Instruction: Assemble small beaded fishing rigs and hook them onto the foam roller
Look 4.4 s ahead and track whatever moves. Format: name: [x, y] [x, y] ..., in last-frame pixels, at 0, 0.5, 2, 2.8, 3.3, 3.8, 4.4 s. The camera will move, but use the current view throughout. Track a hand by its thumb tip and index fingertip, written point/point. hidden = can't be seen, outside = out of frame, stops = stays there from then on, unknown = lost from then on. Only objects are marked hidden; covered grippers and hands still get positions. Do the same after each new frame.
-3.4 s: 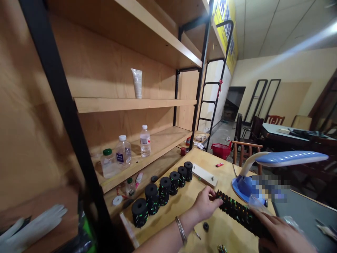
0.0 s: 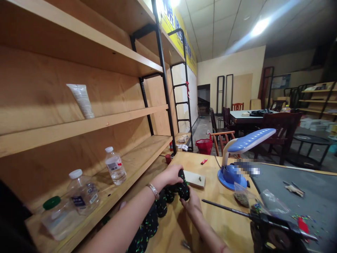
short stack of black foam discs: hidden hidden [172, 166] [165, 201] outside outside [119, 249]
right hand: [183, 199]/[184, 185] [185, 195]/[184, 186] [185, 194]/[186, 184] [176, 211]/[183, 188] outside outside outside

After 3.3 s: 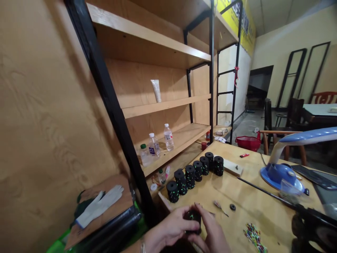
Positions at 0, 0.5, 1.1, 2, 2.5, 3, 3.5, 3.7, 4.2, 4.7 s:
short stack of black foam discs: [193, 221] [173, 183] [174, 183] [173, 182] [167, 174] [214, 248] outside outside outside outside
left hand: [200, 226]/[199, 212] [175, 190]/[174, 178] [175, 192]/[175, 178] [176, 190]/[174, 178] [172, 180]/[168, 172] outside/[213, 237] outside outside outside outside
right hand: [190, 237]/[197, 205] [202, 233]/[200, 212] [206, 233]/[204, 215] [206, 234]/[203, 218] [207, 233]/[203, 218] [220, 241]/[211, 233] outside outside outside outside

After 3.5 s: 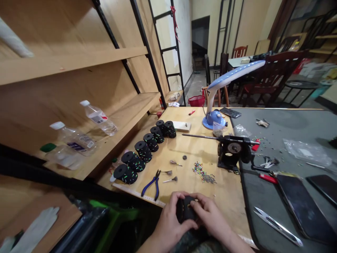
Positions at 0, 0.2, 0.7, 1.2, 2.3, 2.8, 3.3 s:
short stack of black foam discs: [187, 209] [189, 214] [194, 221] [196, 224] [198, 233] stops
left hand: [193, 223]/[185, 199] [194, 223]/[192, 202] [200, 230]/[197, 210] [200, 233]/[201, 215] [200, 243]/[202, 223] stops
right hand: [188, 200]/[186, 200] [198, 201]/[194, 201] [203, 215]/[205, 224] [204, 223]/[208, 232] [208, 230]/[210, 242] stops

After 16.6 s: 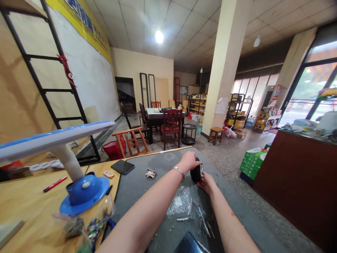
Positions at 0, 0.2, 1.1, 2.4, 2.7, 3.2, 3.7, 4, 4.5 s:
black foam roller with green beads: [196, 172] [198, 170] [188, 211] hidden hidden hidden hidden hidden outside
left hand: [199, 161]/[197, 159] [203, 166]/[200, 161] outside unknown
right hand: [199, 169]/[198, 171] [201, 168]/[198, 171] [210, 205]/[210, 191] outside unknown

